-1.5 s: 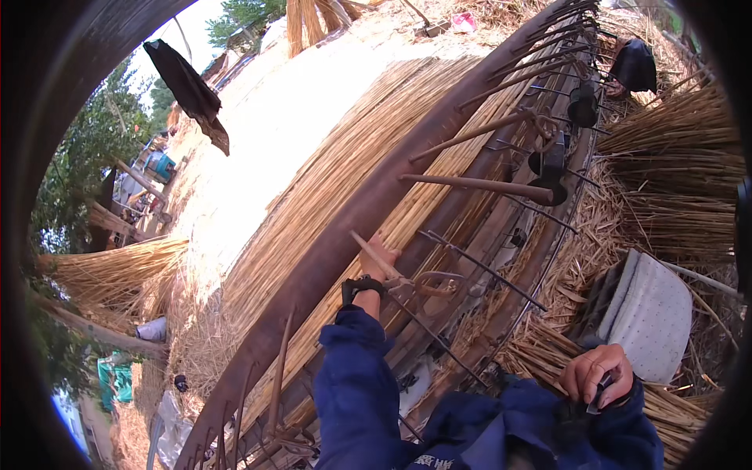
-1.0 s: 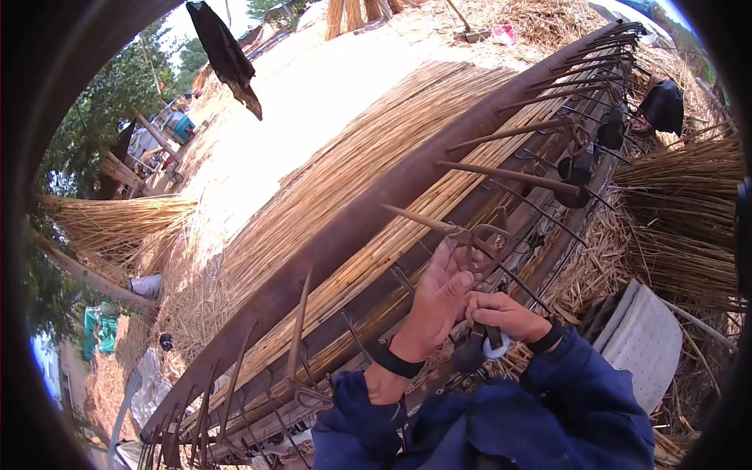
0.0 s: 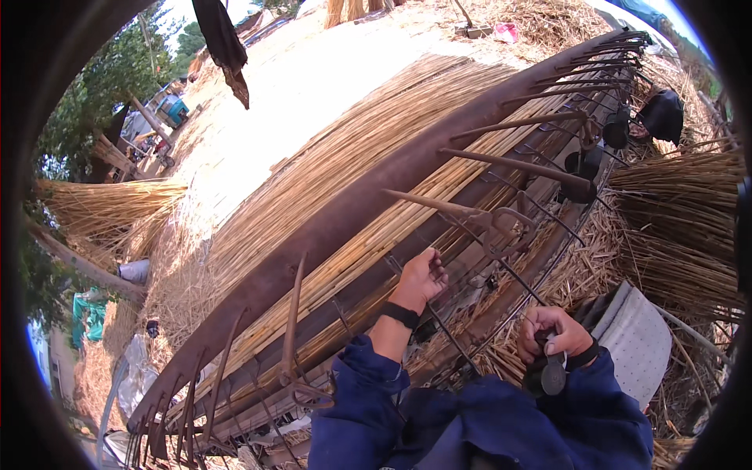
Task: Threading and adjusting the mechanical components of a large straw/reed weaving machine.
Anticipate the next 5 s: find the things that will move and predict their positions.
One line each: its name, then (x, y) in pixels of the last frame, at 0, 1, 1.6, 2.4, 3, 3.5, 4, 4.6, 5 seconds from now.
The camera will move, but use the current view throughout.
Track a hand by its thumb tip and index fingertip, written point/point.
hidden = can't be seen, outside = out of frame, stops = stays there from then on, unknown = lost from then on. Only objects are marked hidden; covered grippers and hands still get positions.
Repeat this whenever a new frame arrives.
metal twine bobbin with pale flange: (546, 370) (513, 290) (496, 266) (505, 278) stops
left hand: (438, 248)/(444, 254) (499, 313)/(475, 257) (464, 339)/(455, 301) (388, 443)/(388, 442) (411, 460)/(412, 458) (421, 461)/(423, 460) (432, 466)/(435, 465) outside outside
right hand: (550, 353)/(529, 339) (520, 266)/(513, 261) (574, 224)/(548, 217) (413, 360)/(419, 367) (396, 354)/(404, 358) (397, 343)/(405, 341) (402, 353)/(413, 352) (375, 267)/(382, 263) (410, 350)/(415, 350)

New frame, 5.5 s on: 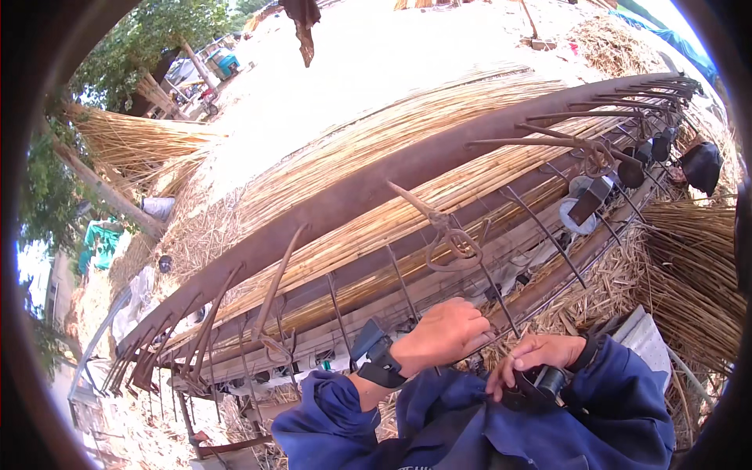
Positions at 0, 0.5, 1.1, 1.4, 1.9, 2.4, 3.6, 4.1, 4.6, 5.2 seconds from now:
dark metal twine bobbin: (538, 385) (456, 327) (458, 295) (498, 347) (568, 307) (590, 336) (470, 277) (535, 391) (515, 323) (479, 285)
left hand: (476, 336)/(479, 328) (484, 271)/(478, 236) (406, 292)/(413, 292) (457, 322)/(470, 312) (428, 222)/(431, 225) (422, 229)/(419, 224) (424, 268)/(430, 269) (489, 270)/(503, 279) (484, 337)/(470, 293) (396, 265)/(390, 261)
right hand: (515, 367)/(512, 386) (458, 294)/(448, 302) (465, 258)/(451, 271) (484, 317)/(471, 331) (588, 282)/(571, 280) (593, 305)/(575, 323) (472, 251)/(454, 253) (541, 400)/(523, 374) (516, 320)/(498, 294) (548, 264)/(521, 248)

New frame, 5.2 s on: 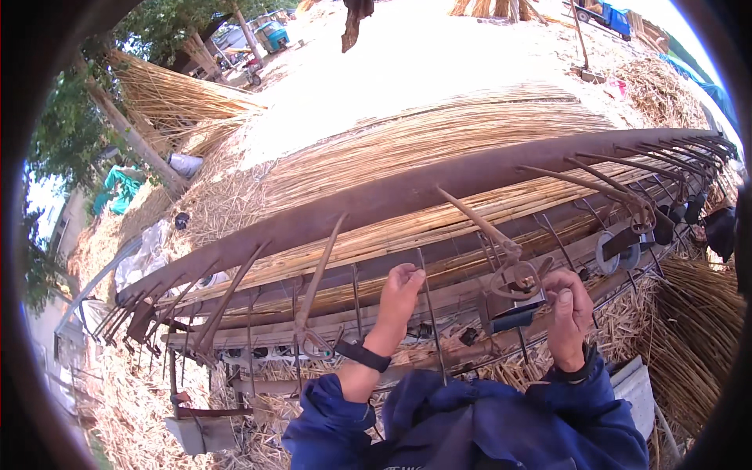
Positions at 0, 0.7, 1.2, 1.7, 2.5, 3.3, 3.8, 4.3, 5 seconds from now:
metal bobbin with green twine: hidden (427, 383) (463, 401) (442, 368) (475, 400) (547, 379) (430, 355) (418, 311) (346, 431)
left hand: (421, 271)/(414, 266) (396, 320)/(410, 322) (434, 359)/(434, 348) (376, 380)/(392, 328) (387, 312)/(404, 304) (387, 255)/(387, 253) (389, 338)/(411, 329) (378, 306)/(388, 311) (414, 384)/(428, 385)
right hand: (573, 299)/(549, 279) (434, 352)/(430, 325) (448, 372)/(445, 392) (447, 345)/(442, 356) (463, 391)/(447, 390) (585, 361)/(561, 361) (426, 333)/(419, 332) (428, 283)/(407, 290) (397, 440)/(348, 369)

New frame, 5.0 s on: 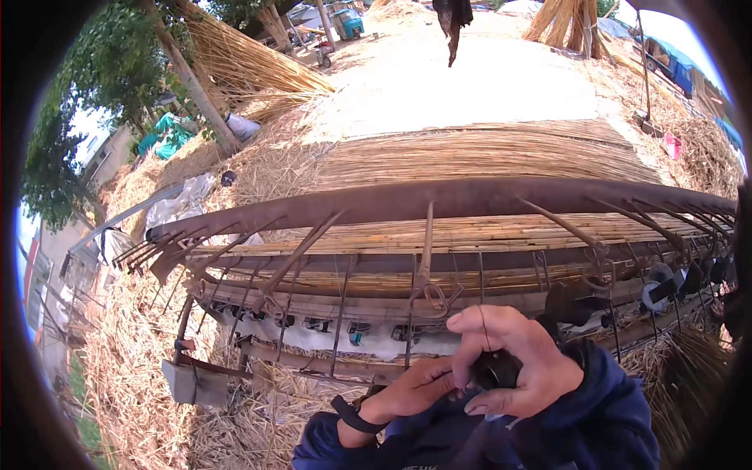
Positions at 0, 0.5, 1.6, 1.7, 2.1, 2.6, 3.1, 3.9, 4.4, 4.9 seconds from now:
metal bobbin with green twine: (495, 371) (433, 338) stops
metal bobbin with teal twine: hidden hidden hidden hidden (403, 366) (382, 362) (373, 461) (377, 311) (367, 396) (439, 439)
left hand: (460, 376)/(471, 380) (433, 390)/(437, 384) (385, 337)/(385, 322) (394, 333)/(403, 322) (383, 312)/(408, 317) (350, 352)/(360, 316) (380, 385)/(388, 379) (365, 352)/(377, 333) (340, 337)/(355, 341) (395, 244)/(395, 246)
right hand: (463, 417)/(437, 338) (500, 349)/(483, 330) (471, 392)/(467, 385) (445, 376)/(445, 362) (386, 339)/(385, 334) (365, 343)/(364, 330) (371, 450)/(373, 433) (392, 308)/(380, 299) (376, 360)/(356, 361) (472, 438)/(453, 416)

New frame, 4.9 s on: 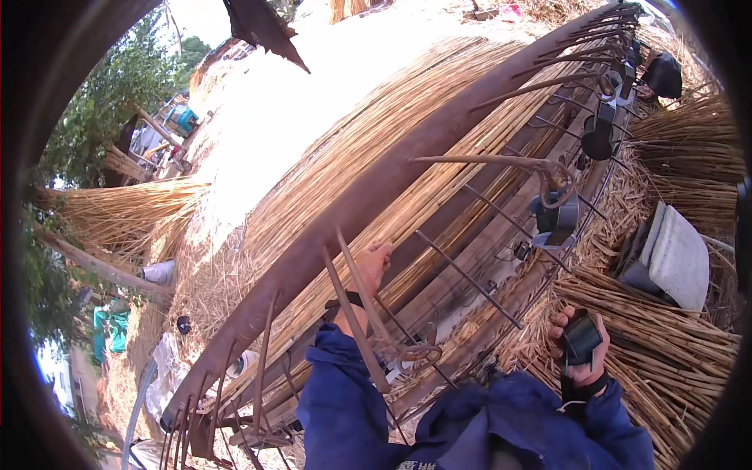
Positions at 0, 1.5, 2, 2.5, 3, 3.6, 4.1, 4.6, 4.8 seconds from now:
metal bobbin with teal twine: (579, 341) (464, 330) (497, 389) (528, 464) (485, 375) (443, 356) stops
left hand: (384, 243)/(386, 245) (413, 317)/(422, 324) (423, 284)/(431, 290) (523, 384)/(528, 382) (482, 371)/(473, 331) (380, 296)/(386, 294) (406, 314)/(412, 318) (378, 335)/(372, 323) (387, 341)/(367, 322)
right hand: (601, 311)/(572, 314) (473, 290)/(445, 301) (505, 367)/(492, 353) (540, 413)/(514, 342) (501, 357)/(490, 344) (524, 307)/(502, 298) (471, 354)/(468, 355) (412, 380)/(408, 375) (409, 357)/(403, 368)

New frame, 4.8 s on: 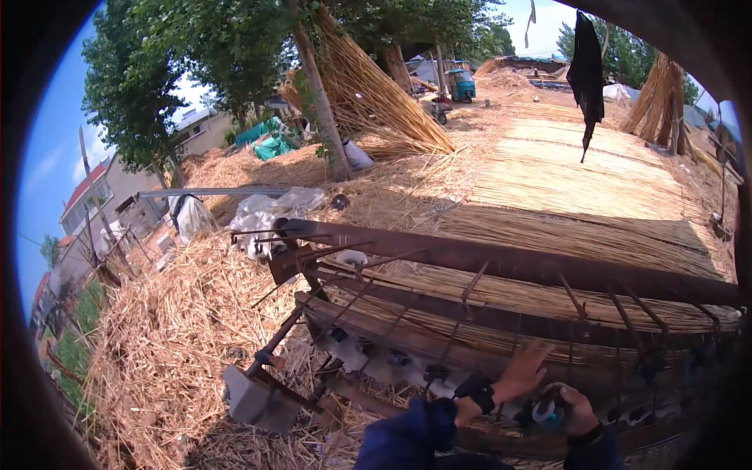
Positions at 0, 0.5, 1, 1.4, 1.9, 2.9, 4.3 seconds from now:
metal bobbin with bright teal twine: (544, 410) (554, 459) (545, 415) (545, 392) (544, 367) (607, 465) (563, 381)
left hand: (545, 367)/(548, 345) (539, 410)/(540, 404) (557, 403)/(568, 393) (555, 382)/(558, 348) (512, 386)/(516, 380) (542, 353)/(551, 339) (527, 366)/(526, 374)
right hand: (564, 384)/(548, 389) (557, 448)/(545, 449) (547, 433)/(536, 425) (524, 379)/(520, 367) (559, 361)/(551, 353) (645, 435)/(632, 449) (571, 355)/(560, 361)

